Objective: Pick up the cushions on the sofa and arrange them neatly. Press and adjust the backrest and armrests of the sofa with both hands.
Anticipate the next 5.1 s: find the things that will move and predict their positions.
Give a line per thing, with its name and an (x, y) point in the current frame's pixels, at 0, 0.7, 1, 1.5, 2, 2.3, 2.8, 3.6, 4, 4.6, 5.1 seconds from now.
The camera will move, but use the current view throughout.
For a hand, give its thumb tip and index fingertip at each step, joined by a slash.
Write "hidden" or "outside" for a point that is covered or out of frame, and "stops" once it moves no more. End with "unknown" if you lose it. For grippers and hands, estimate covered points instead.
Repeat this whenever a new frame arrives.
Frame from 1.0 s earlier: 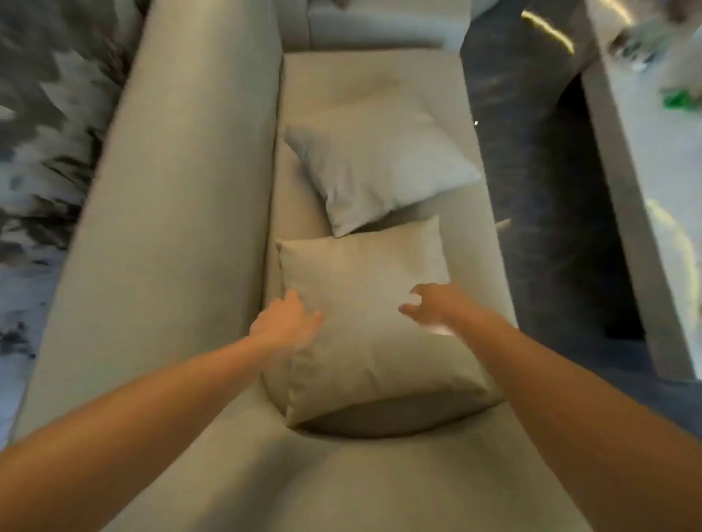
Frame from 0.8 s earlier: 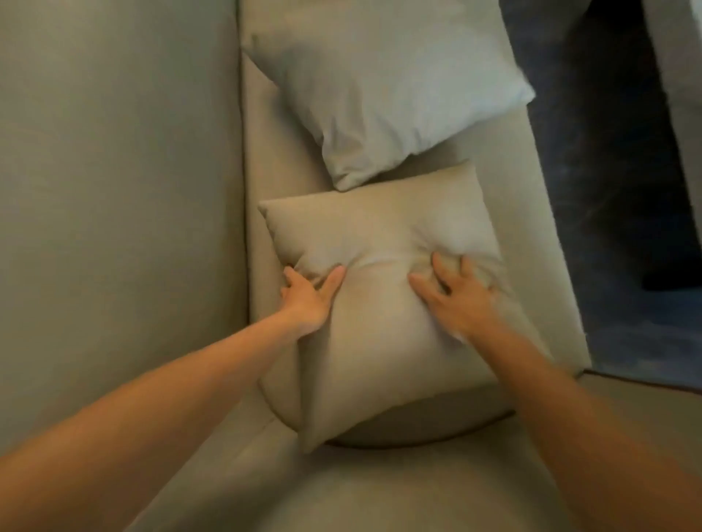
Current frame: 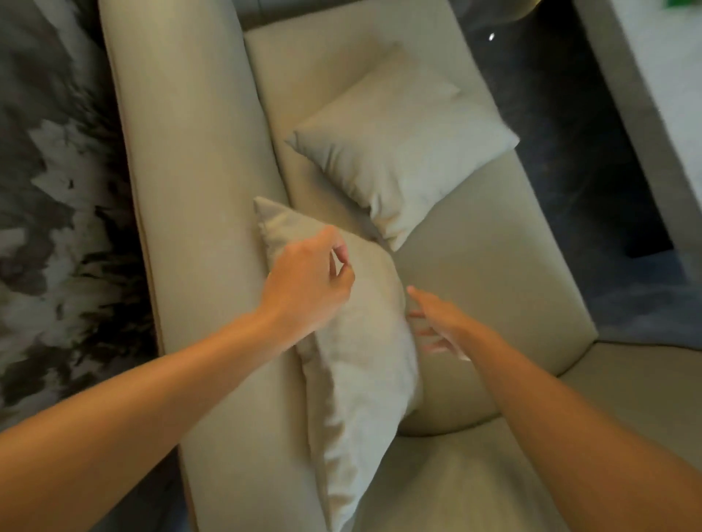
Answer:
light beige square cushion: (351, 351) (342, 270) (342, 270) (342, 270) (345, 316) (271, 224) stops
light beige square cushion: (400, 145) (394, 146) (338, 92) (279, 62) (280, 44) stops
curved cream sofa: (417, 285) (417, 285) (417, 285) (417, 285) (417, 285) (447, 354) (436, 380) (394, 290) (368, 248) (374, 248) (383, 262)
left hand: (343, 267)/(342, 260) (353, 167)/(343, 171) (295, 41)/(293, 49) (260, 90)/(263, 80) (279, 413)/(259, 386) outside/(294, 500) outside (274, 462)/(229, 410) (223, 392)/(191, 345) (194, 399)/(192, 358) outside
right hand: (408, 286)/(404, 295) (409, 188)/(424, 196) (336, 149)/(326, 152) (294, 159)/(289, 168) (370, 428)/(367, 375) outside/(421, 512) outside (339, 488)/(347, 445) (287, 420)/(306, 389) (274, 448)/(286, 390) outside

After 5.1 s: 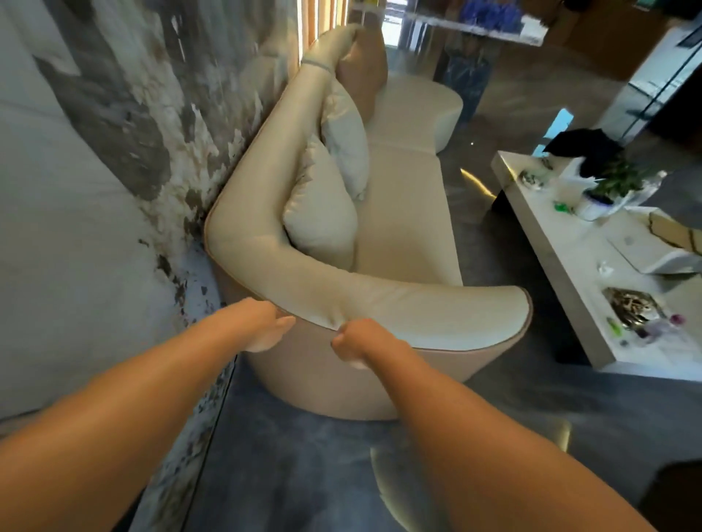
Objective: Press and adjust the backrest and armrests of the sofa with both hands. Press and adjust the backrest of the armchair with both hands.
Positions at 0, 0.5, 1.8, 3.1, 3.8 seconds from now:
left hand: (290, 317)/(269, 325) (420, 528)/(374, 502) unknown
right hand: (340, 339)/(342, 327) outside unknown

